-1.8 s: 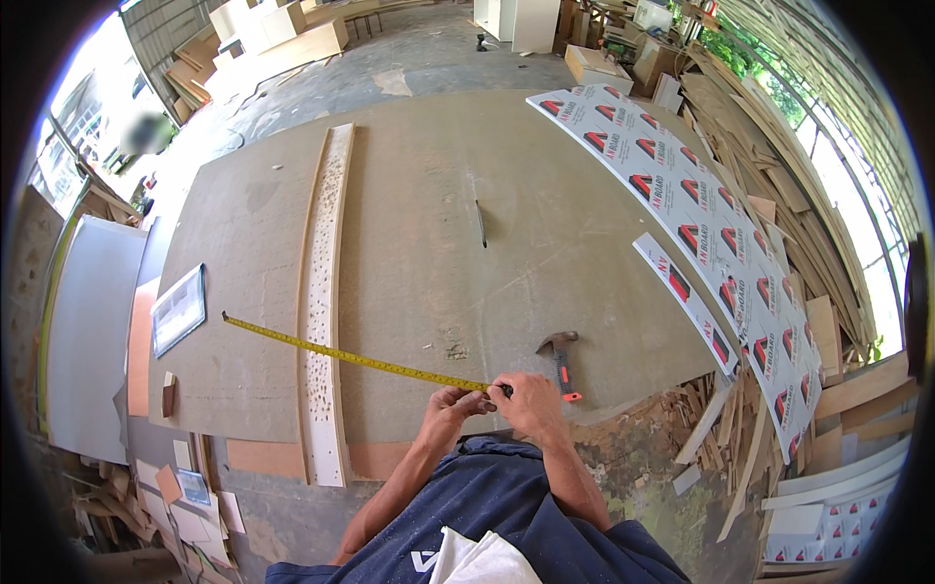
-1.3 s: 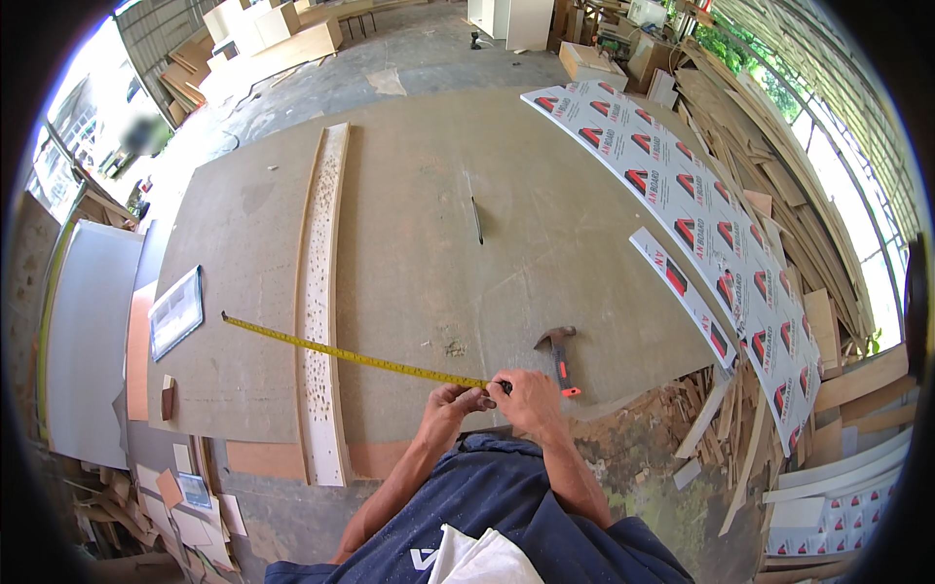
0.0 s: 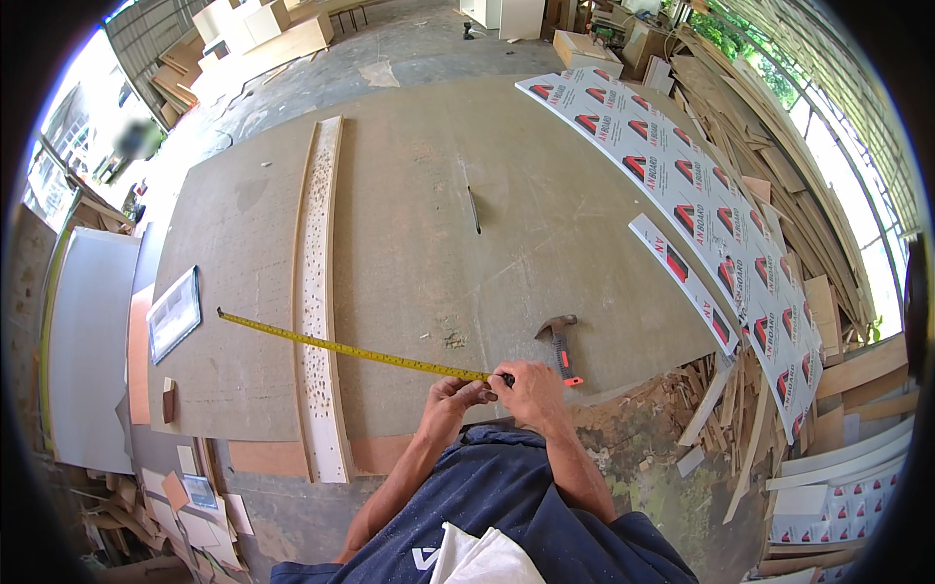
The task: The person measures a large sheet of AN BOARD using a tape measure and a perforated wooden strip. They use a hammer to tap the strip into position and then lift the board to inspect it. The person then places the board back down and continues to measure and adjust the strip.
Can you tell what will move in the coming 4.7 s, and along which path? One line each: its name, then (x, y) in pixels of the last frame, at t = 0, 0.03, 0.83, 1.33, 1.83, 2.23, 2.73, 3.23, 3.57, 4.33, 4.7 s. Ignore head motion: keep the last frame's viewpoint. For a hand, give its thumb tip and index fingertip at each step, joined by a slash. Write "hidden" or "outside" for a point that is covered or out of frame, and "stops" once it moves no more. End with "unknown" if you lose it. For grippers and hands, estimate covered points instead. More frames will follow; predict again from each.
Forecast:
left hand: (478, 383)/(487, 379) (478, 383)/(487, 379) (473, 384)/(483, 382) (469, 379)/(477, 378) (462, 375)/(467, 375) stops

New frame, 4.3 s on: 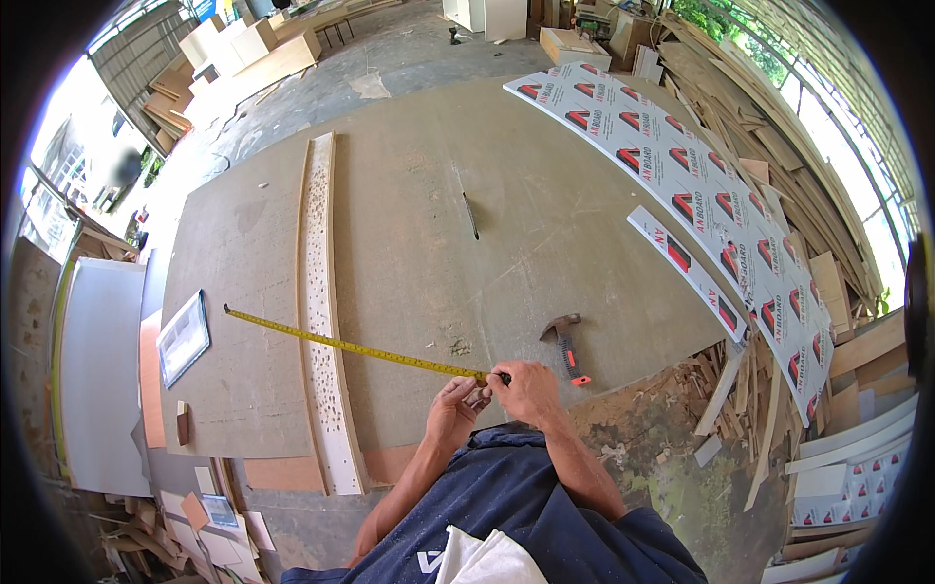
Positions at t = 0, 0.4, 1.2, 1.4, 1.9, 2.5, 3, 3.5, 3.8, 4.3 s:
black tape measure with yellow blade: (503, 378) (502, 378) (502, 378) (501, 376) (506, 381) (518, 381) (547, 357) (562, 344) (565, 336) (559, 331)
right hand: (492, 378)/(499, 379) (492, 377)/(498, 377) (492, 376)/(498, 378) (492, 375)/(497, 377) (495, 377)/(502, 380) (505, 376)/(511, 377) (537, 353)/(540, 354) (552, 342)/(553, 344) (554, 334)/(554, 336) (550, 331)/(551, 331)

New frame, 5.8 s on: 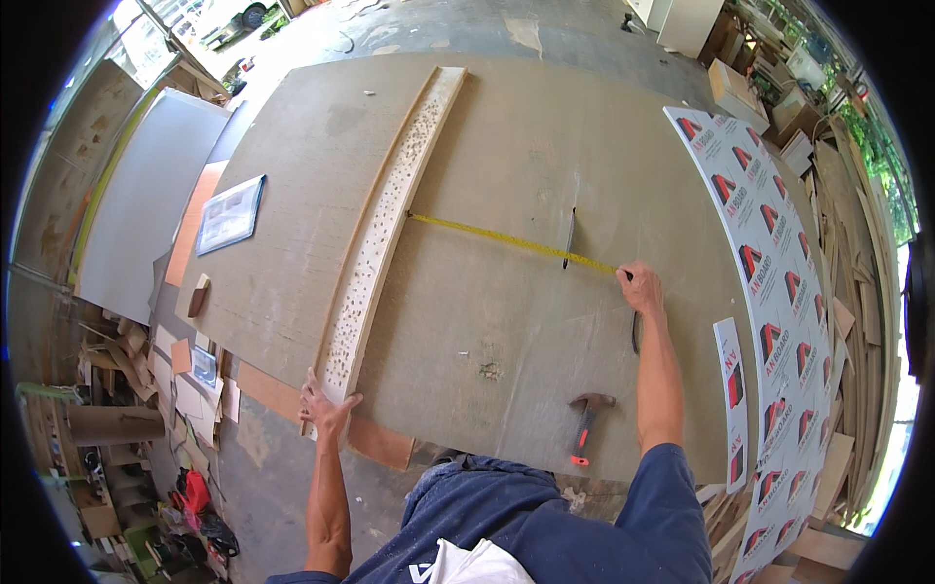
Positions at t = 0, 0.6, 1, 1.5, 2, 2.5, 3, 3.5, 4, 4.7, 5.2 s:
black tape measure with yellow blade: (627, 274) (619, 271) (613, 267) (613, 266) (598, 262) (595, 261) stops
long perforated white wooden strip: (377, 238) (372, 231) (365, 231) (362, 232) (350, 232) (350, 231) (348, 231) stops
left hand: (358, 400)/(309, 370) (349, 393)/(302, 366) (341, 391)/(296, 363) (339, 390)/(295, 362) (329, 386)/(286, 359) (327, 384)/(285, 357) stops
right hand: (620, 273)/(622, 272) (613, 268)/(615, 266) (606, 263)/(606, 261) (605, 262)/(606, 260) (591, 258)/(593, 257) stops

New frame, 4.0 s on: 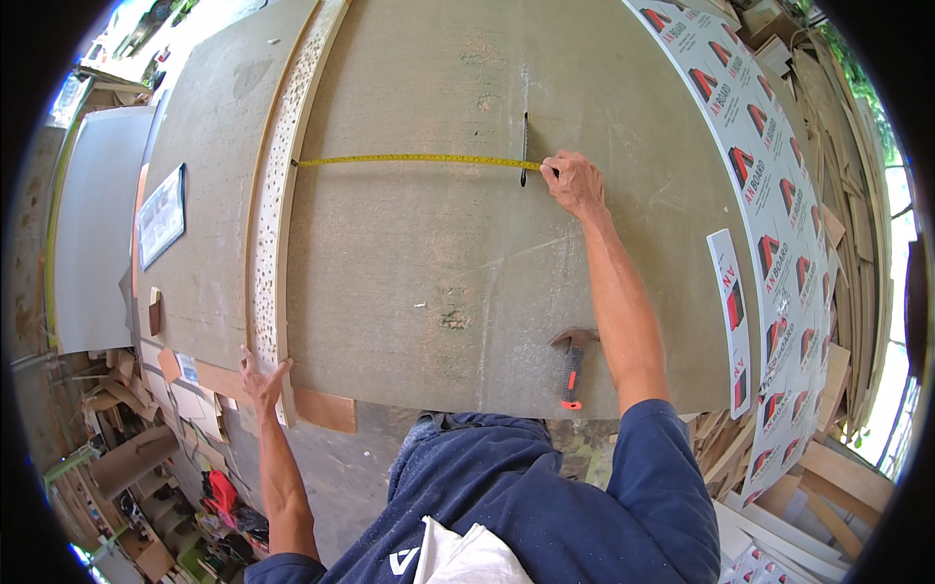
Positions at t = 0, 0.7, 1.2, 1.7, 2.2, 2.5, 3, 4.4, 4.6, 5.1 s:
black tape measure with yellow blade: (554, 171) (552, 173) (551, 172) (550, 172) (550, 172) (550, 172) (550, 173) (580, 245) (554, 288) (375, 386)
left hand: (288, 364)/(242, 346) (287, 364)/(241, 347) (286, 364)/(240, 347) (285, 364)/(241, 346) (286, 364)/(241, 345) (285, 364)/(240, 345) (286, 364)/(240, 345) (295, 317)/(249, 306) (297, 316)/(253, 302) (354, 367)/(362, 343)
right hand: (547, 165)/(552, 171) (547, 166)/(552, 171) (546, 167)/(553, 173) (546, 166)/(551, 172) (545, 166)/(553, 174) (546, 166)/(553, 174) (546, 167)/(553, 174) (564, 239)/(570, 238) (530, 276)/(537, 274) (370, 369)/(369, 350)

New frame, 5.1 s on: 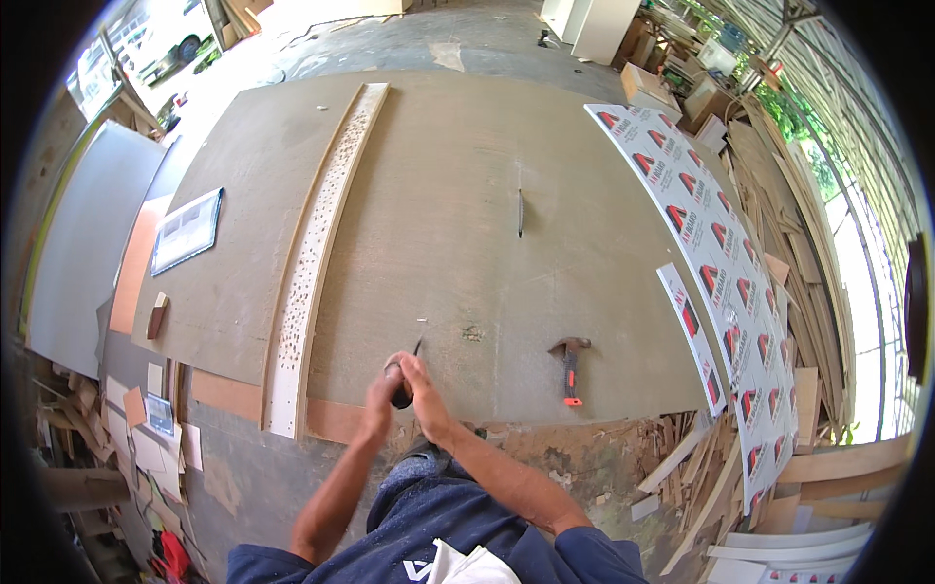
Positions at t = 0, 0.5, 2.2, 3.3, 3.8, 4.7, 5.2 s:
black tape measure with yellow blade: (400, 391) (274, 409) (226, 317) stops
long perforated white wooden strip: (313, 247) (313, 247) (338, 249) (336, 235) (331, 232) (329, 227) (323, 228)
claw hammer with red and black handle: (570, 368) (574, 371) (317, 311) (324, 250) (332, 232) (347, 160) (338, 158)
left hand: (387, 366)/(389, 355) (257, 394)/(266, 392) (324, 357)/(290, 316) (333, 336)/(317, 288) stops
right hand: (407, 362)/(398, 357) (560, 379)/(585, 367) (321, 325)/(340, 327) (325, 268)/(343, 272) (330, 240)/(350, 249) (348, 161)/(363, 164) (334, 167)/(350, 173)

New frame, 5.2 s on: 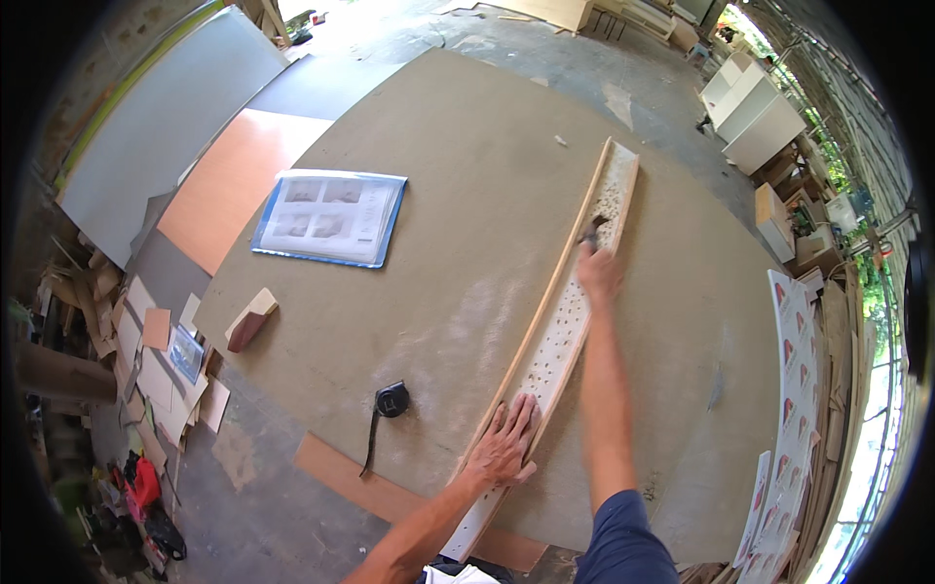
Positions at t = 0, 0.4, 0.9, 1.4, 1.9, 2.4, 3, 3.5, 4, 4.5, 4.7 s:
long perforated white wooden strip: (561, 333) (548, 359) stops
claw hammer with red and black handle: (593, 241) (455, 354) (462, 376) stops
narrow AN BOARD offcut: (754, 505) (754, 505) (754, 505) (754, 505) (754, 505) (743, 509) (731, 537) (570, 572) (409, 500) (364, 368) (365, 357)
left hand: (534, 464)/(536, 407) (528, 453)/(529, 404) (510, 413)/(517, 378) (648, 466)/(650, 454) (729, 513)/(745, 502) (732, 500)/(748, 493) (706, 539)/(725, 521) outside (402, 523)/(361, 506) (355, 394)/(334, 376) (361, 382)/(337, 360)
right hand: (584, 249)/(593, 262) (465, 383)/(482, 364) outside outside outside outside outside outside outside (596, 572)/(593, 572) (601, 583)/(597, 583)

